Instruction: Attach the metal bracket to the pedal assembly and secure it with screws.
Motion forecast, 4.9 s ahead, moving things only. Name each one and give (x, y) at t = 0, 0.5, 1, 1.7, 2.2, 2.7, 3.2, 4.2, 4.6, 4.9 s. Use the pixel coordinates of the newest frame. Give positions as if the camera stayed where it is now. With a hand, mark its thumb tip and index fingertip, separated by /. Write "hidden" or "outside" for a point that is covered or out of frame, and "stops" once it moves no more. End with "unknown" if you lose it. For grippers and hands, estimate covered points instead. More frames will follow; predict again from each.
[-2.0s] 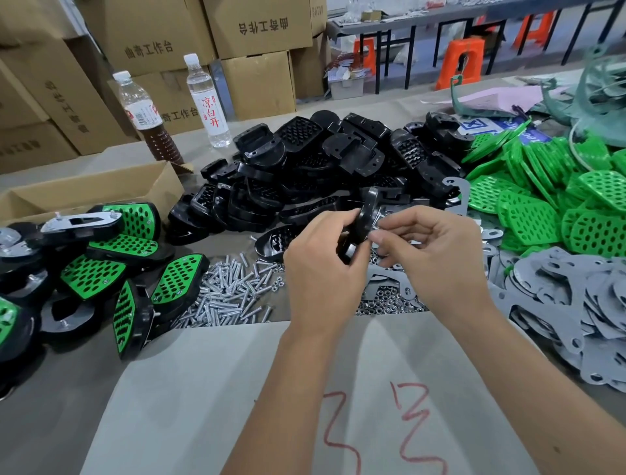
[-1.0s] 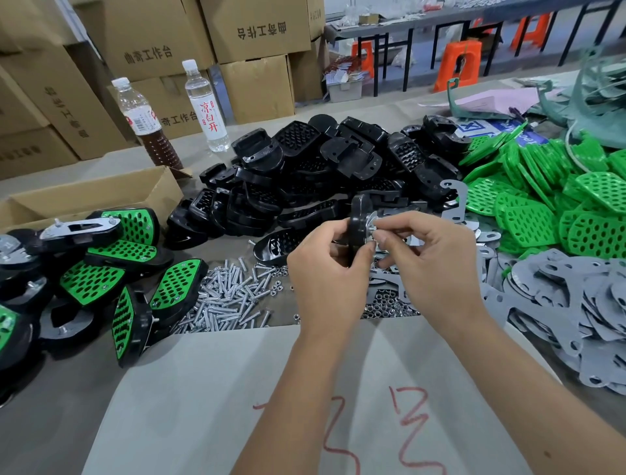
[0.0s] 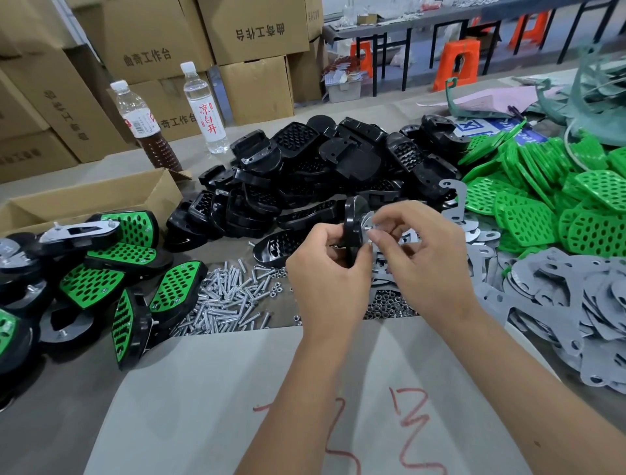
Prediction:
black pedal assembly with metal bracket: (357, 228) (357, 229) (357, 228) (355, 229) (358, 229) (353, 228) (366, 262) (366, 273) (368, 271) (370, 269)
left hand: (370, 238)/(358, 235) (368, 239)/(357, 237) (367, 237)/(356, 234) (365, 238)/(356, 235) (368, 240)/(357, 234) (367, 232)/(354, 233) (366, 242)/(360, 246) (365, 252)/(358, 262) (363, 258)/(359, 255) (374, 251)/(362, 254)
right hand: (374, 230)/(371, 226) (373, 229)/(378, 246) (373, 224)/(376, 239) (371, 224)/(374, 237) (375, 220)/(376, 236) (371, 221)/(371, 234) (367, 236)/(357, 225) (365, 242)/(364, 245) (369, 229)/(378, 239) (374, 219)/(385, 239)

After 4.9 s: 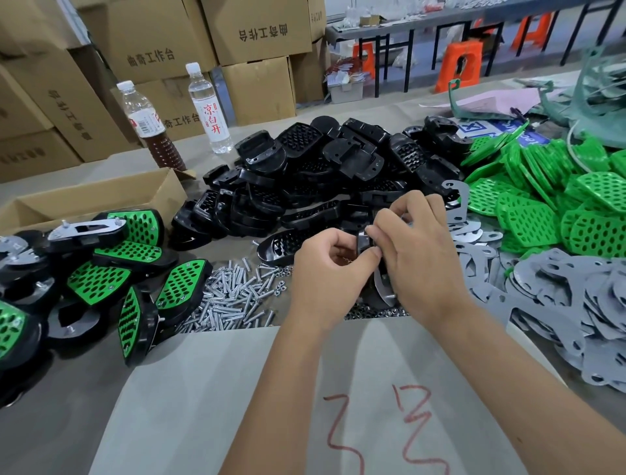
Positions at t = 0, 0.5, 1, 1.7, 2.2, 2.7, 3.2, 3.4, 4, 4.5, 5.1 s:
black pedal assembly with metal bracket: (374, 268) (383, 237) (379, 219) (274, 214) (295, 225) (302, 223) (329, 230) (332, 232) (336, 237) stops
small metal nut: hidden hidden hidden hidden hidden hidden (367, 239) (363, 245) (357, 255) stops
left hand: (378, 250)/(366, 253) (389, 249)/(380, 235) (365, 244)/(361, 231) (272, 224)/(268, 224) (281, 225)/(299, 214) (308, 235)/(317, 224) (339, 244)/(321, 223) (342, 245)/(321, 220) (350, 251)/(328, 220) (347, 252)/(330, 222) (345, 254)/(334, 232)
right hand: (378, 219)/(388, 239) (403, 207)/(404, 239) (393, 208)/(391, 253) (305, 299)/(298, 298) (330, 287)/(329, 293) (353, 270)/(342, 271) (369, 243)/(370, 235) (364, 247)/(365, 243) (354, 257)/(359, 255) (364, 257)/(361, 250) (363, 257)/(358, 255)

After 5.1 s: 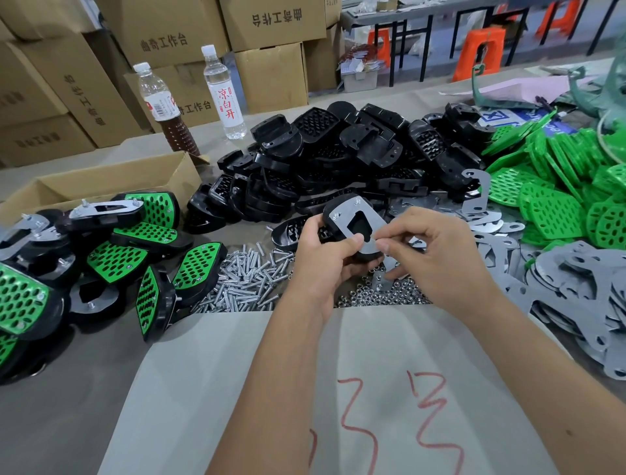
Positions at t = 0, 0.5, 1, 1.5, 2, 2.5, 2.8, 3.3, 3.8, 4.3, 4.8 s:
left hand: (360, 240)/(350, 218) (362, 239)/(348, 217) (363, 240)/(351, 217) (361, 239)/(347, 217) (377, 248)/(347, 209) (377, 249)/(351, 210) (374, 250)/(352, 213) (371, 244)/(346, 212) stops
right hand: (380, 243)/(374, 241) (379, 245)/(378, 242) (379, 248)/(381, 246) (377, 247)/(374, 241) (380, 247)/(375, 242) (377, 254)/(379, 248) (374, 251)/(385, 248) (391, 229)/(382, 233) (380, 241)/(375, 235) (374, 241)/(373, 236) (379, 240)/(368, 237)

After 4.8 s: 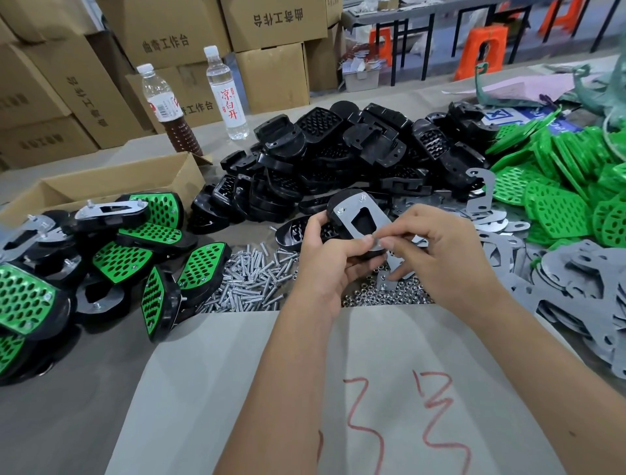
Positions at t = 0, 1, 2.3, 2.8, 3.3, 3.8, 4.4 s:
black pedal assembly with metal bracket: (358, 221) (354, 222) (349, 222) (346, 220) (356, 221) (354, 221) (384, 209)
left hand: (373, 245)/(352, 214) (372, 243)/(348, 213) (366, 240)/(342, 213) (363, 238)/(340, 214) (375, 245)/(349, 215) (370, 226)/(353, 213) (398, 227)/(372, 204)
right hand: (384, 239)/(372, 237) (382, 239)/(376, 234) (383, 225)/(387, 251) (431, 200)/(408, 209) (377, 233)/(393, 234) (392, 254)/(368, 221) (414, 229)/(421, 202)

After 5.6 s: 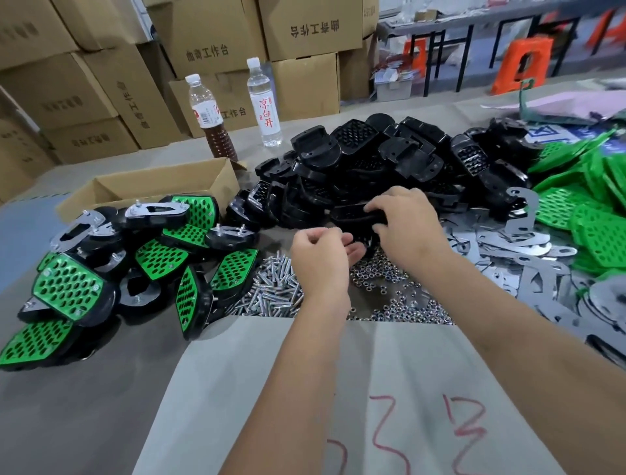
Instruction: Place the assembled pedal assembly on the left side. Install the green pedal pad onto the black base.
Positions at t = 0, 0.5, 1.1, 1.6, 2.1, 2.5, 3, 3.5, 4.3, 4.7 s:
black pedal base: (411, 160) (411, 160) (412, 168) (514, 227) (479, 227) (401, 236) (399, 243) (406, 243) stops
green perforated pedal pad: (604, 237) (604, 237) (604, 237) (597, 221) (587, 202) (438, 233) (446, 263) (451, 266) (475, 264) (511, 238)
left hand: (334, 235)/(332, 230) (321, 209)/(325, 205) (379, 198)/(383, 200) (475, 216)/(469, 229) (452, 220)/(450, 229) (380, 236)/(379, 239) (388, 226)/(410, 220) (400, 241)/(410, 250) (398, 240)/(409, 251) (396, 229)/(400, 240)
right hand: (376, 222)/(367, 205) (394, 219)/(389, 208) (411, 182)/(424, 170) (572, 214)/(585, 224) outside/(604, 180) (456, 229)/(449, 219) (442, 244)/(432, 226) (443, 240)/(433, 233) (448, 237)/(434, 235) (513, 223)/(538, 206)

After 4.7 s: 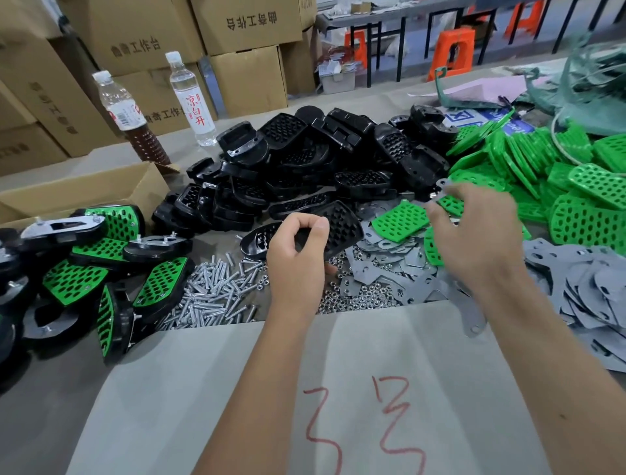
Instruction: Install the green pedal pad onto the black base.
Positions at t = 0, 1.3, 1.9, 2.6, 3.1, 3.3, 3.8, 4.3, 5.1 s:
black pedal base: (328, 230) (342, 242) (343, 242) (339, 245) (335, 246) (337, 245) (332, 238) (341, 231) (323, 238)
green perforated pedal pad: (436, 247) (357, 235) (357, 236) (352, 241) (344, 243) (347, 242) (343, 235) (351, 228) (331, 237)
left hand: (322, 221)/(327, 232) (313, 234)/(329, 221) (309, 234)/(325, 223) (309, 231)/(328, 228) (338, 246)/(325, 225) (343, 247)/(326, 223) (337, 242)/(319, 223) (343, 235)/(343, 227) (304, 215)/(319, 228)
right hand: (429, 204)/(451, 187) (371, 228)/(367, 203) (378, 217)/(369, 231) (347, 229)/(362, 213) (339, 230)/(359, 215) (344, 232)/(359, 215) (346, 233)/(355, 212) (358, 225)/(358, 209) (353, 228)/(337, 225)

